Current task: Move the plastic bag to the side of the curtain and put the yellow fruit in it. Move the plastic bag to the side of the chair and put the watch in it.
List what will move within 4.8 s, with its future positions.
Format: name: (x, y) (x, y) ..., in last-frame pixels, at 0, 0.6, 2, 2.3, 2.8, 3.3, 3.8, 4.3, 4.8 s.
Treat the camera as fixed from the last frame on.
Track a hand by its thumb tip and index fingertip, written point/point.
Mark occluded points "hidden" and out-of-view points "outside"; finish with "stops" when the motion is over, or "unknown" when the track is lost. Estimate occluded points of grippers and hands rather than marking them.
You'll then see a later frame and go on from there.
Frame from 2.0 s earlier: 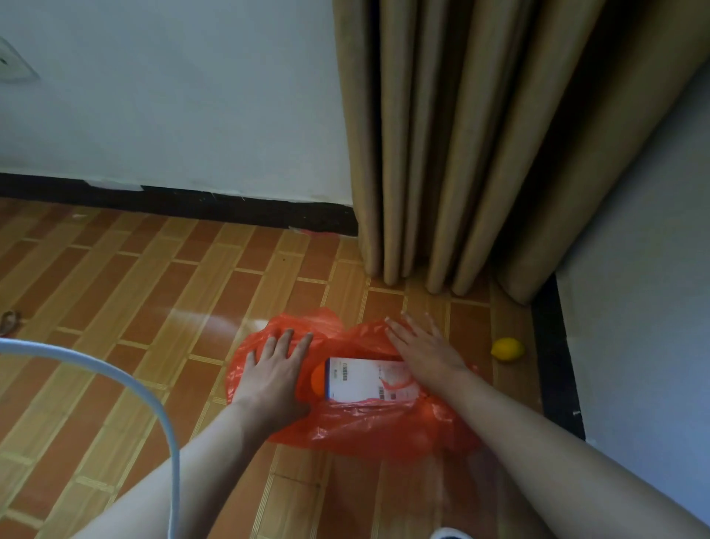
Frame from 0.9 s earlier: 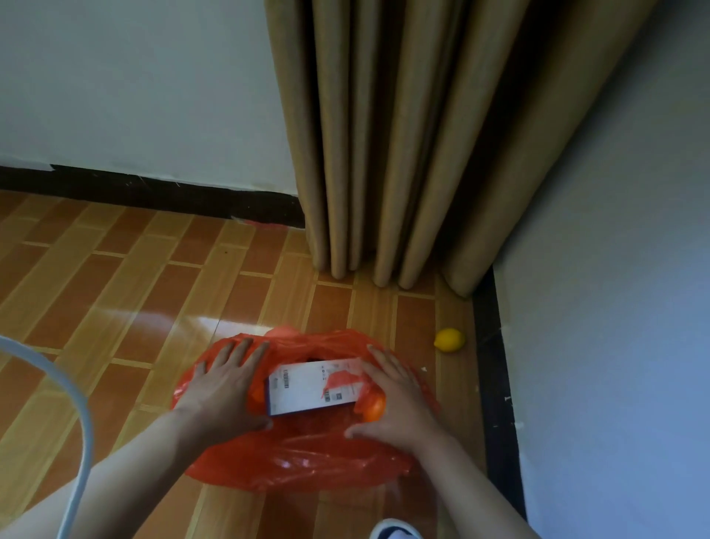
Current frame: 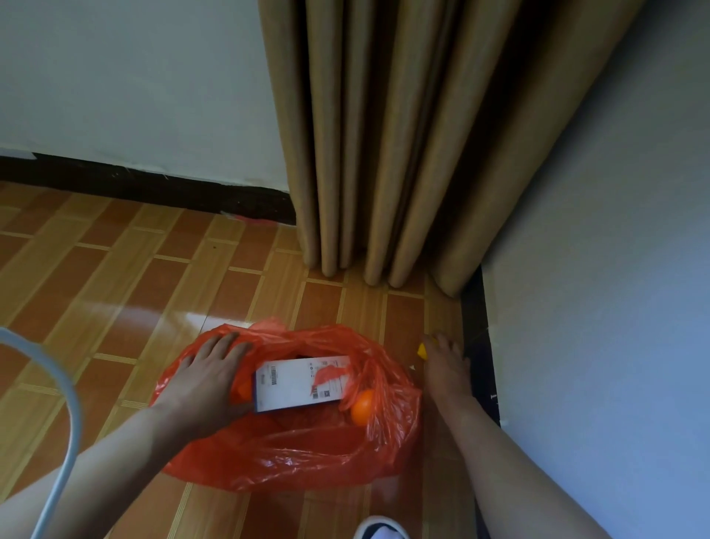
red plastic bag: (291, 411) (293, 413) (278, 404) (269, 381) hidden hidden hidden hidden hidden
yellow lemon: (424, 350) (325, 403) (283, 415) (260, 385) hidden hidden hidden hidden hidden
white cardboard box: (302, 382) (302, 382) (294, 378) (288, 354) hidden hidden hidden hidden hidden
left hand: (265, 401)/(251, 331) (253, 397)/(245, 334) (256, 342)/(251, 345) (244, 333)/(229, 341) unknown
right hand: (419, 363)/(424, 335) (323, 414)/(316, 379) (371, 348)/(368, 342) (380, 323)/(377, 317) outside unknown

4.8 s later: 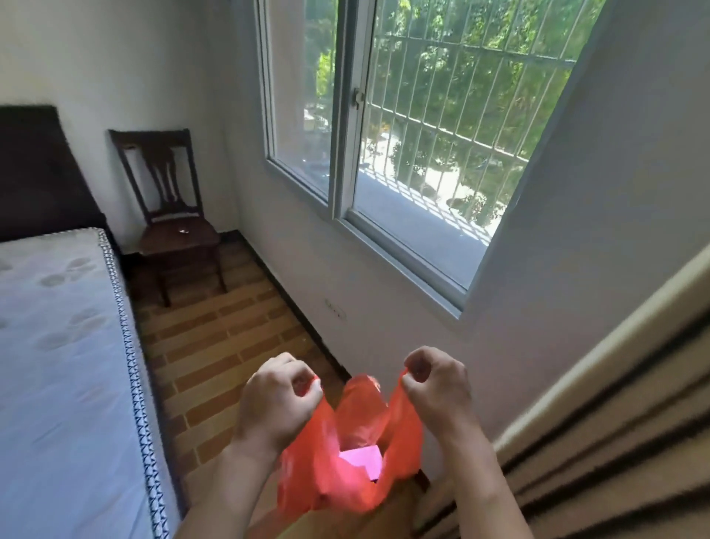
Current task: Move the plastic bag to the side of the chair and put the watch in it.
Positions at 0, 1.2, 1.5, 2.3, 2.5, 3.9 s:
red plastic bag: (351, 450) (297, 302) (273, 270) (213, 250) (199, 270) (210, 340)
yellow lemon: hidden hidden (285, 289) (232, 263) hidden (213, 352)
white cardboard box: (359, 462) (308, 329) (280, 289) (220, 269) (208, 290) (207, 349)
left hand: (315, 385)/(310, 392) (260, 258)/(258, 258) (240, 248)/(238, 247) (175, 242)/(176, 238) (161, 260)/(160, 257) (189, 347)/(188, 346)
right hand: (409, 379)/(405, 370) (330, 259)/(325, 252) (307, 246)/(302, 240) (242, 227)/(234, 224) (228, 239)/(220, 239) (235, 332)/(230, 331)

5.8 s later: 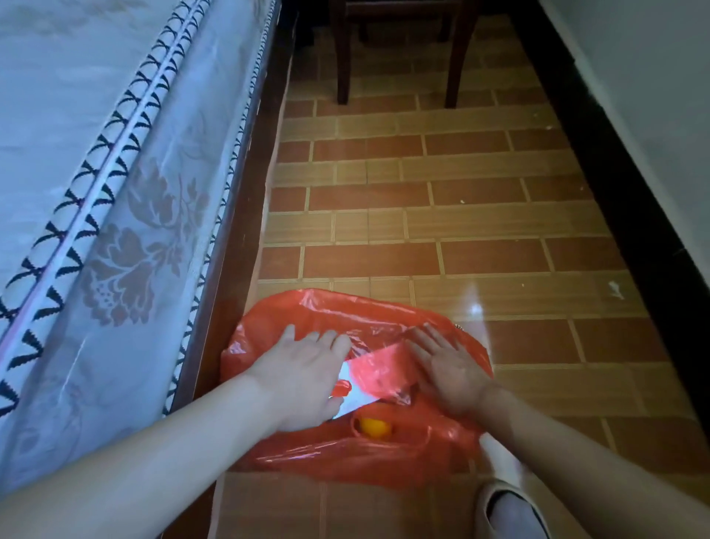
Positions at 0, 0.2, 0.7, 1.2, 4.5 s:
red plastic bag: (355, 389) (355, 389) (352, 388) (355, 371) (359, 399)
right hand: (416, 374)/(406, 334) (391, 375)/(382, 332) (423, 370)/(403, 328) (433, 324)/(435, 306) (493, 361)/(483, 349)

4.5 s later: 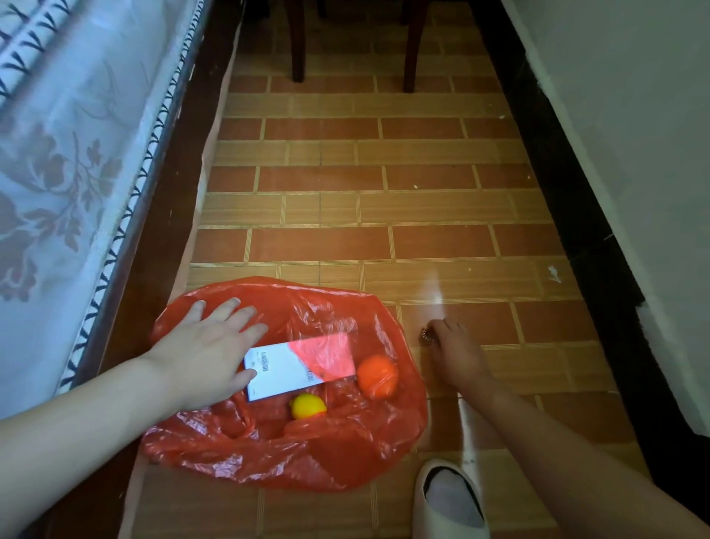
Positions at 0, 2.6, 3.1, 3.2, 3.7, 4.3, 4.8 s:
red plastic bag: (291, 383) (294, 387) (296, 386) (294, 385) (311, 323) hidden hidden
white cardboard box: (300, 365) (300, 365) (300, 365) (300, 365) (324, 317) hidden hidden
dark bead bracelet: (427, 336) (260, 416) (260, 416) (260, 416) hidden hidden hidden
right hand: (437, 343)/(428, 332) (358, 393)/(352, 386) (338, 420)/(327, 407) (340, 404)/(330, 391) (405, 344)/(421, 339) unknown

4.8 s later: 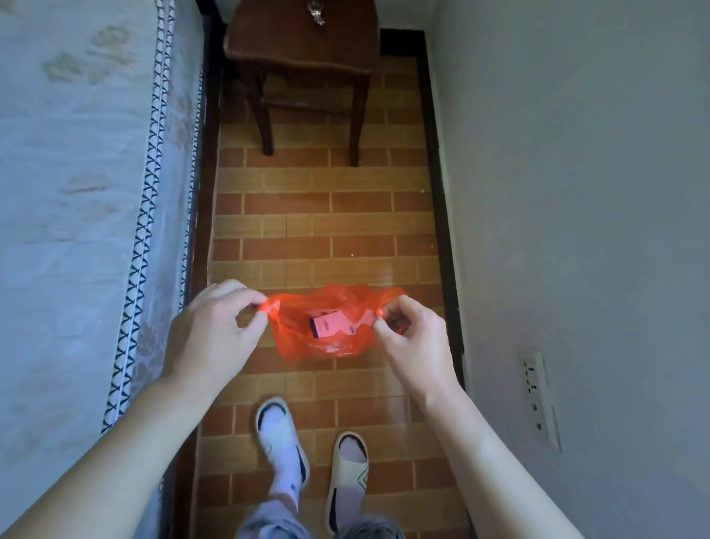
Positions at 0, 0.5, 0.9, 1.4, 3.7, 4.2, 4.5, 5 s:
red plastic bag: (331, 322) (295, 196) (262, 137) (259, 93) (278, 142) (288, 166) (293, 177) (293, 164)
white cardboard box: (338, 323) (290, 194) (256, 136) (256, 92) hidden (280, 157) stops
left hand: (263, 313)/(266, 308) (244, 193)/(247, 188) (211, 140)/(216, 136) (211, 91)/(214, 88) (248, 134)/(272, 103) unknown
right hand: (380, 321)/(383, 328) (331, 196)/(340, 210) (301, 143)/(304, 149) (298, 98)/(296, 97) (282, 143)/(283, 127) unknown

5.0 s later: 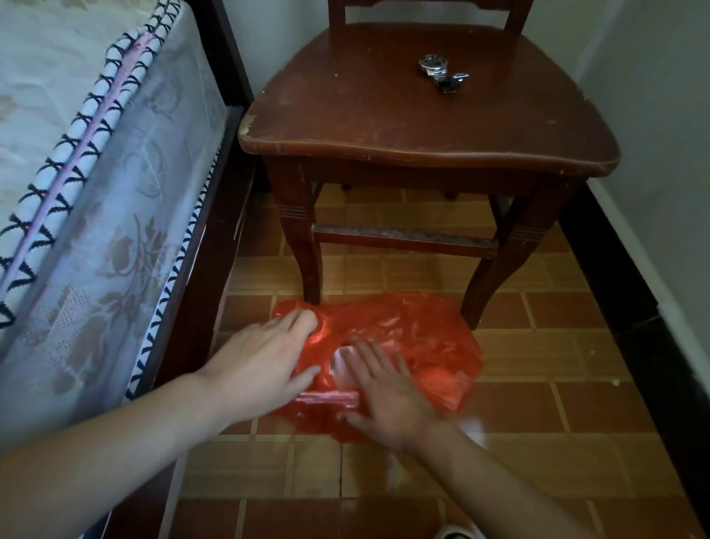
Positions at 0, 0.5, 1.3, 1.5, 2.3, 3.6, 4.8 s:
red plastic bag: (375, 365) (373, 386) (362, 371) (367, 370) (365, 359) (361, 374) (352, 356)
white cardboard box: (344, 365) (344, 365) (344, 365) (344, 365) (363, 324) (369, 325) (369, 325)
left hand: (326, 365)/(322, 337) (279, 398)/(331, 373) (300, 384)/(282, 315) (322, 378)/(299, 310) (325, 395)/(292, 324) (334, 369)/(319, 321) (354, 188)/(339, 124)
right hand: (339, 410)/(345, 343) (313, 505)/(318, 470) (421, 337)/(416, 310) (374, 361)/(364, 325) (393, 340)/(381, 310) (379, 358)/(378, 314) (427, 103)/(433, 92)

